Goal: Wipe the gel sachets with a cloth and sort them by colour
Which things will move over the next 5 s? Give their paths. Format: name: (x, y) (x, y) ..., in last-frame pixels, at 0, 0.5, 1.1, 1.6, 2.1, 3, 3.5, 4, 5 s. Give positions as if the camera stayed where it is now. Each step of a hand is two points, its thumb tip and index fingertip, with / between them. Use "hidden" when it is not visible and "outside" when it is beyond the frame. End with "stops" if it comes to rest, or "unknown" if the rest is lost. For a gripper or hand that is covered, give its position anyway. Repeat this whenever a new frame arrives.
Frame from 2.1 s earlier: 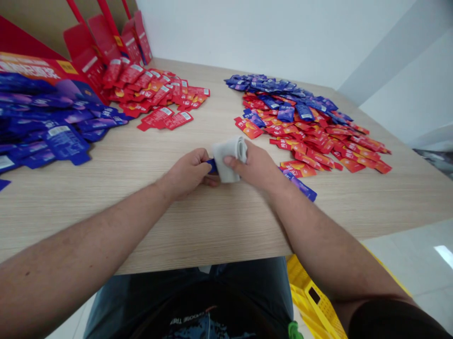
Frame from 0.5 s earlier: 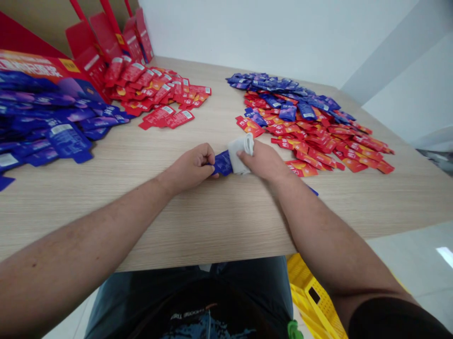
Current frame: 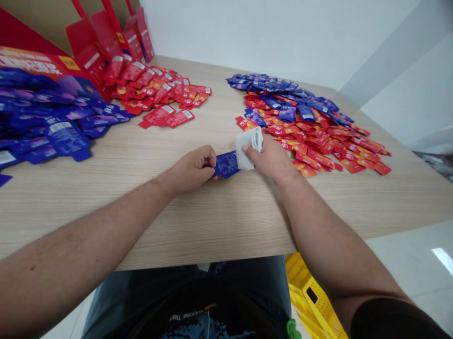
folded white cloth: (248, 149) (228, 165) (245, 151) (235, 152) (249, 151) (248, 155) (272, 129) (302, 115) (293, 118)
blue gel sachet: (226, 165) (215, 173) (226, 165) (219, 161) (117, 159) hidden hidden hidden hidden
blue gel sachet: (305, 187) (305, 187) (305, 187) (305, 187) (305, 187) (305, 187) (305, 187) (305, 187) (284, 188)
left hand: (212, 172)/(213, 166) (211, 174)/(212, 168) (211, 172)/(212, 167) (208, 171)/(210, 167) (104, 159)/(89, 151) unknown
right hand: (239, 150)/(243, 144) (233, 157)/(236, 151) (238, 152)/(242, 146) (239, 150)/(244, 145) (244, 149)/(247, 148) (243, 152)/(247, 151) (267, 129)/(269, 125) (303, 112)/(299, 109) (294, 114)/(291, 110)

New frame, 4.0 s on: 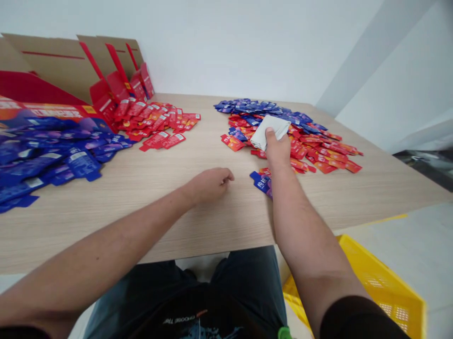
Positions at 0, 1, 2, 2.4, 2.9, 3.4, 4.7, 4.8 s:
folded white cloth: (270, 131) (262, 134) (211, 173) (214, 173) (222, 165) (210, 175) (222, 167) (219, 167)
blue gel sachet: (263, 184) (243, 188) (197, 180) (200, 179) (205, 174) (196, 179) (204, 174) (202, 176)
left hand: (226, 184)/(232, 181) (223, 190)/(225, 186) (200, 176)/(197, 175) (199, 175)/(195, 175) stops
right hand: (268, 129)/(268, 127) (260, 131)/(261, 128) (210, 171)/(214, 169) (212, 172)/(216, 170) (217, 166)/(221, 164) (212, 169)/(216, 167) (218, 166)/(222, 165) (216, 166)/(220, 164)

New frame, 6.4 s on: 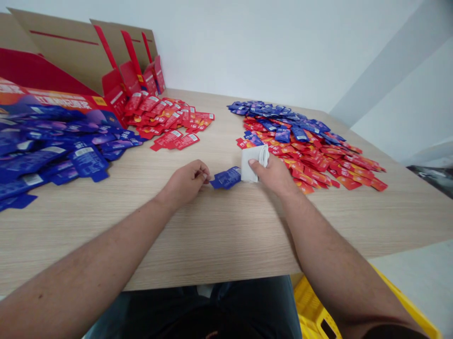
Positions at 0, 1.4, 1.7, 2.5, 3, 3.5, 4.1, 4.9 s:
folded white cloth: (253, 162) (230, 180) (228, 183) (231, 181) (244, 172) (245, 169) (256, 166) (252, 173)
blue gel sachet: (226, 178) (218, 190) (215, 192) (219, 192) (226, 184) (226, 184) (215, 169) outside
left hand: (207, 177)/(209, 177) (221, 184)/(216, 184) (221, 186)/(216, 183) (221, 186)/(214, 184) (219, 185)/(213, 182) (220, 185)/(214, 183) (201, 171)/(194, 170) outside
right hand: (251, 161)/(251, 158) (229, 176)/(232, 173) (228, 178)/(231, 174) (233, 176)/(235, 172) (242, 172)/(244, 168) (241, 170)/(245, 165) (253, 164)/(257, 162) (249, 168)/(255, 170)

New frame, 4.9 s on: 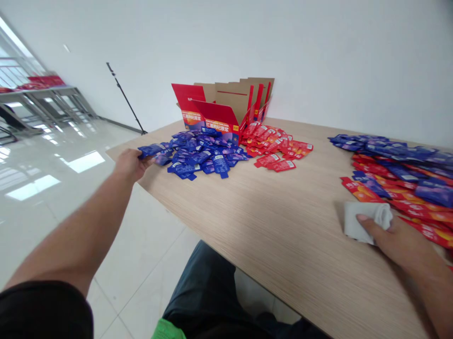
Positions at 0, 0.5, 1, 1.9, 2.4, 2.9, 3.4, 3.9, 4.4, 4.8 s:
folded white cloth: (366, 221) (366, 221) outside (383, 230) stops
blue gel sachet: (371, 185) (371, 185) (371, 185) (371, 185) (369, 181) (367, 181) (346, 205) stops
right hand: (360, 214)/(366, 219) (359, 214)/(364, 219) outside (389, 181)/(395, 179) (366, 182)/(374, 181) (361, 182)/(366, 186) (402, 188)/(411, 185) unknown

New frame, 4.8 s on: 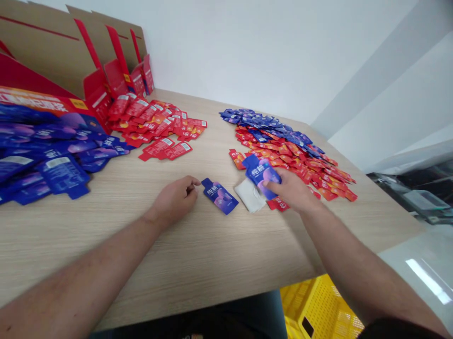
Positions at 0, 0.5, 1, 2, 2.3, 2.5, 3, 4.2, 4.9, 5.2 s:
small bunch of blue gel sachets: (263, 176) (215, 209) (207, 223) stops
blue gel sachet: hidden hidden (261, 137) (267, 157) (228, 197) (229, 202) stops
blue gel sachet: hidden hidden hidden hidden hidden hidden hidden hidden (271, 134) (240, 174)
left hand: (197, 189)/(200, 185) (193, 185)/(195, 177) (194, 186)/(196, 182) (195, 186)/(197, 183) (195, 186)/(197, 183) (195, 186)/(198, 183) (194, 188)/(198, 187) (194, 192)/(197, 191) (195, 189)/(199, 188) (195, 187)/(199, 185)
right hand: (263, 181)/(264, 177) (216, 213)/(219, 188) (259, 140)/(262, 134) (272, 160)/(269, 156) (240, 208)/(236, 201) (238, 204)/(238, 187) (261, 133)/(260, 133) (257, 128)/(255, 129) (274, 136)/(274, 137) (259, 179)/(257, 182)

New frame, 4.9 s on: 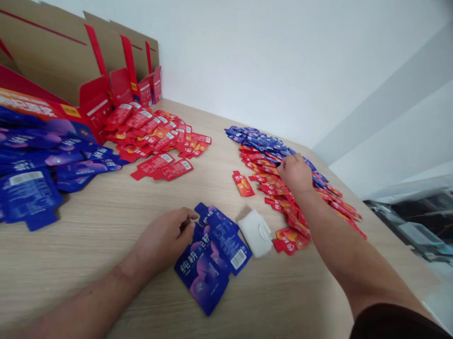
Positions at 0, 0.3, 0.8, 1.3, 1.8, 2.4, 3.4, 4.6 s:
blue gel sachet: (280, 161) (247, 207) (223, 226) (223, 226) (223, 226) (223, 226) (223, 226) (216, 225)
small bunch of blue gel sachets: hidden hidden hidden hidden hidden (264, 145) (278, 134) (249, 259)
left hand: (193, 222)/(197, 219) (193, 221)/(197, 216) (193, 222)/(197, 217) (192, 226)/(195, 223) (193, 228)/(194, 227) (192, 231)/(193, 229) (194, 228)/(195, 225) (194, 221)/(200, 211)
right hand: (284, 164)/(282, 164) (268, 216)/(266, 219) (269, 173)/(271, 170) (259, 148)/(263, 143) (264, 149)/(264, 148) (267, 146)/(263, 144) (288, 136)/(286, 136) (255, 261)/(247, 257)

